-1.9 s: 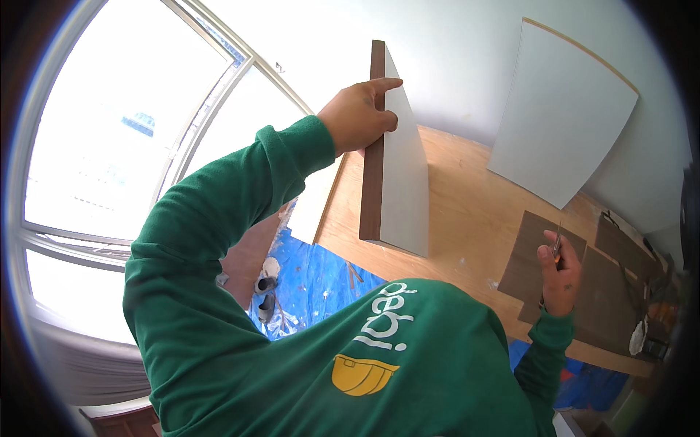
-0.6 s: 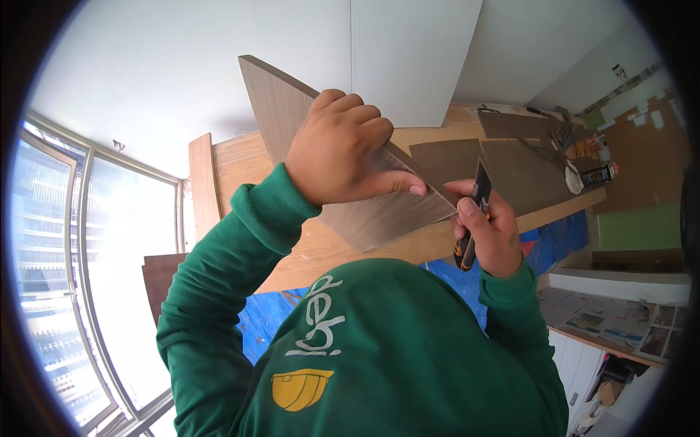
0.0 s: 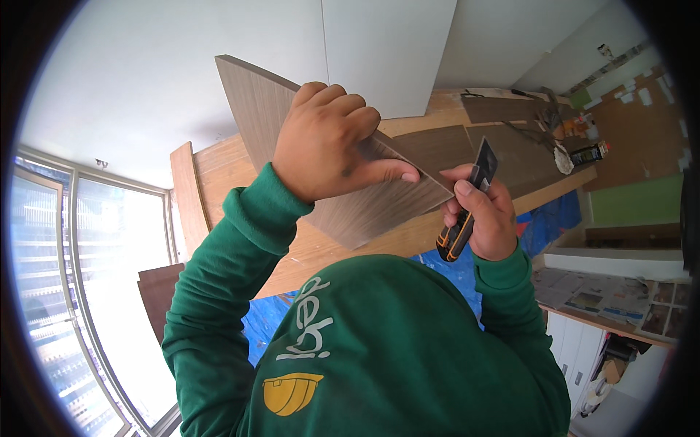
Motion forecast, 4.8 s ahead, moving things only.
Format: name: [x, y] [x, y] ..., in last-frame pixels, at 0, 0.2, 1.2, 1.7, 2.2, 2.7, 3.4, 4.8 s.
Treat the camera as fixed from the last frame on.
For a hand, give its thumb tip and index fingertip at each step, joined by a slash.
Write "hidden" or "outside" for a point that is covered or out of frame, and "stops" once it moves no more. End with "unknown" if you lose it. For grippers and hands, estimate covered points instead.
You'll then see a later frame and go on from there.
white and brown laminated panel: [334, 203] [337, 205] [348, 211] [299, 228] [243, 306] [231, 316] [237, 319] [223, 299]
black and orange utility knife: [467, 203] [467, 202] [435, 214] [409, 224] [398, 292] [368, 309] [303, 350] [285, 346]
left hand: [408, 182]/[356, 139] [396, 186]/[356, 137] [372, 273]/[325, 200] [379, 293]/[344, 262] [293, 370]/[252, 326] [258, 348]/[228, 353] [259, 345]/[237, 345] [276, 331]/[243, 338]
right hand: [460, 184]/[439, 178] [457, 184]/[437, 181] [440, 218]/[409, 217] [409, 226]/[388, 227] [392, 286]/[361, 274] [354, 312]/[319, 293] [315, 353]/[258, 352] [291, 339]/[241, 377]

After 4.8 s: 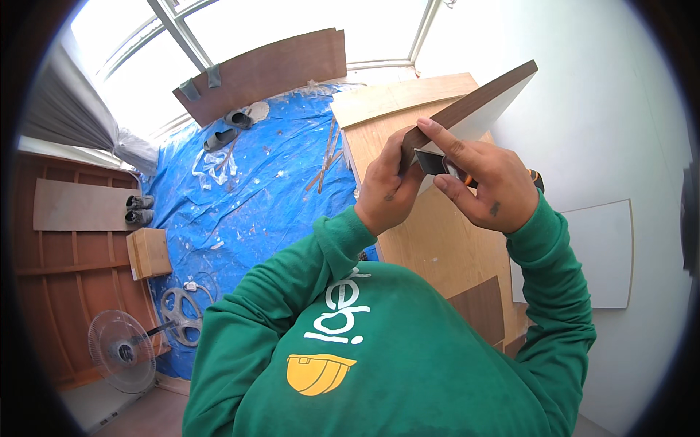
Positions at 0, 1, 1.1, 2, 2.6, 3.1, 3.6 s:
left hand: [416, 163]/[420, 129] [417, 166]/[421, 131] [417, 165]/[422, 130] [418, 167]/[423, 134] [428, 175]/[425, 135] [426, 170]/[425, 134] [438, 193]/[421, 129]

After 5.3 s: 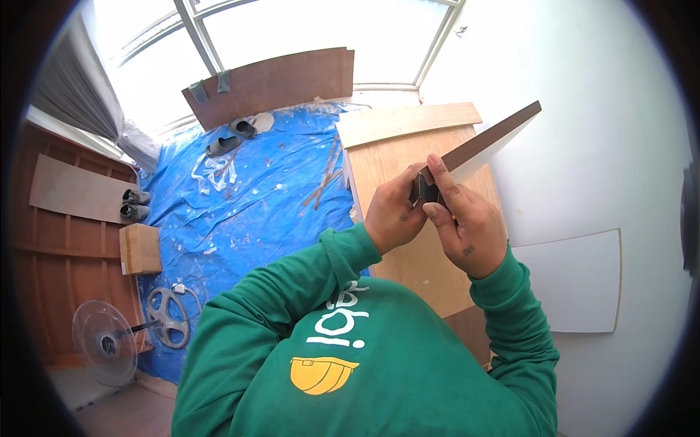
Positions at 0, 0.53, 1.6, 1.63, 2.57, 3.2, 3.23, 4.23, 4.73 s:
white and brown laminated panel: [477, 155] [484, 155] [479, 163] [479, 161] [484, 168] [484, 169] [485, 169] [499, 206] [498, 214]
black and orange utility knife: [430, 192] [426, 195] [497, 207] [494, 205] [508, 215] [510, 216] [511, 217] [441, 363] [441, 364]
left hand: [430, 198]/[434, 166] [441, 207]/[439, 174] [427, 199]/[429, 175] [426, 198]/[428, 174] [432, 207]/[433, 181] [436, 212]/[434, 188] [436, 212]/[435, 188] [434, 183]/[451, 172] [425, 179]/[469, 183]
right hand: [428, 207]/[434, 153] [425, 210]/[443, 162] [431, 208]/[438, 146] [428, 207]/[438, 147] [434, 221]/[445, 155] [435, 219]/[445, 171] [434, 219]/[445, 170] [429, 336]/[440, 326] [438, 291]/[452, 286]

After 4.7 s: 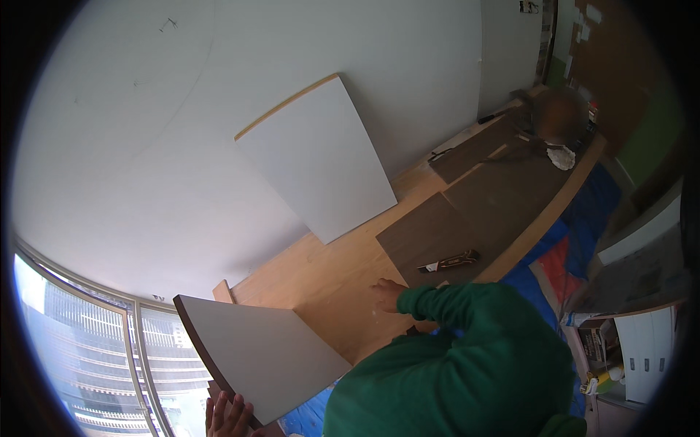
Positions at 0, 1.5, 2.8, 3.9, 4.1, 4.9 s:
white and brown laminated panel: [262, 352] [302, 369] [298, 363] [298, 368] [302, 365] [297, 367]
brown edge banding strip: hidden hidden [340, 331] [341, 335] [323, 332] [340, 334]
left hand: [259, 428]/[247, 402] [319, 362]/[335, 364] [328, 329]/[341, 322] [336, 337]/[339, 329] stops
right hand: [376, 308]/[369, 290] [324, 352]/[320, 343] [325, 334]/[321, 316] [330, 330]/[333, 318] [331, 329]/[337, 320] [330, 337]/[326, 318]

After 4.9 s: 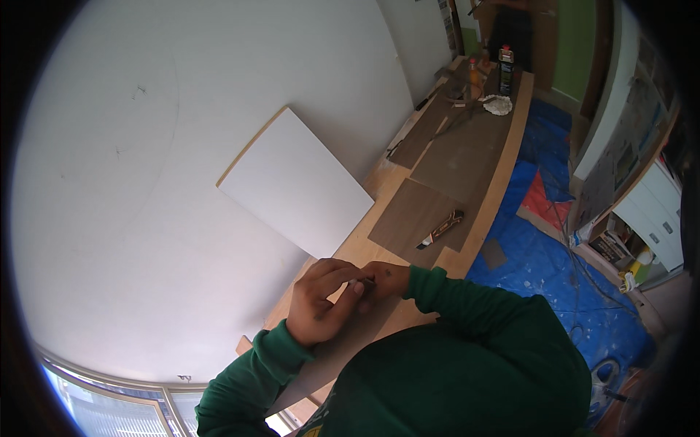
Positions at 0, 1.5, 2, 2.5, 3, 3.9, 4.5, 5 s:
brown edge banding strip: [364, 283] [370, 288] [364, 282] [364, 283] [362, 292] [354, 301] [368, 293] [312, 371]
left hand: [357, 287]/[362, 278] [364, 295]/[371, 278] [360, 288]/[354, 279] [361, 287]/[355, 284] [354, 287]/[358, 287] [350, 296]/[352, 290] [364, 304]/[362, 290] [365, 316]/[369, 295]
right hand: [359, 312]/[349, 299] [364, 317]/[356, 305] [358, 311]/[355, 299] [359, 314]/[357, 300] [362, 315]/[370, 299] [365, 317]/[358, 305] [366, 319]/[366, 305] [375, 332]/[359, 313]

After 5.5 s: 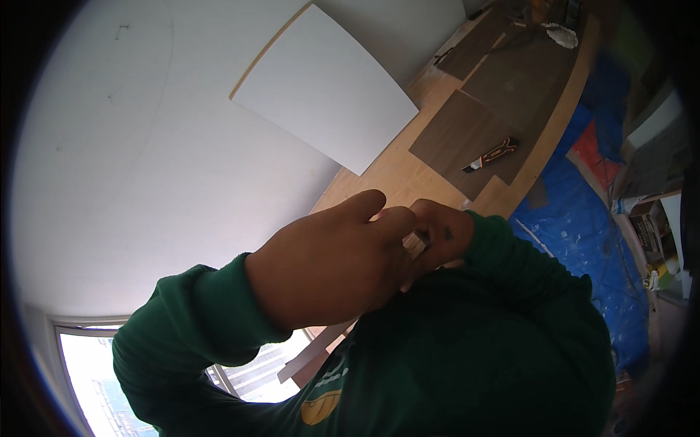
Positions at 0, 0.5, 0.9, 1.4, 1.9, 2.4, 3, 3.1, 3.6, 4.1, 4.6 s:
white and brown laminated panel: [341, 328] [362, 298] [353, 300] [359, 290] [369, 299] [344, 315] [334, 318] [331, 320] [347, 295] [330, 329] [321, 323]
brown edge banding strip: [322, 344] [331, 299] [317, 308] [315, 281] [329, 302] [324, 293] [285, 347] [281, 350] [279, 269] [258, 241] [261, 242]
left hand: [378, 271]/[377, 261] [288, 307]/[286, 303] [298, 296]/[288, 283] [327, 288]/[344, 279] [317, 296]/[335, 292] [305, 294]/[339, 293] [227, 325]/[267, 333] [214, 335]/[254, 340] [292, 302]/[310, 267] [277, 278]/[312, 259] [279, 272]/[316, 282]
right hand: [403, 288]/[390, 256] [407, 282]/[395, 256] [405, 278]/[390, 249] [380, 287]/[361, 243] [389, 294]/[374, 285] [379, 303]/[375, 288] [368, 309]/[367, 286] [365, 308]/[366, 284] [363, 290]/[358, 272] [344, 297]/[330, 274] [351, 288]/[351, 278]

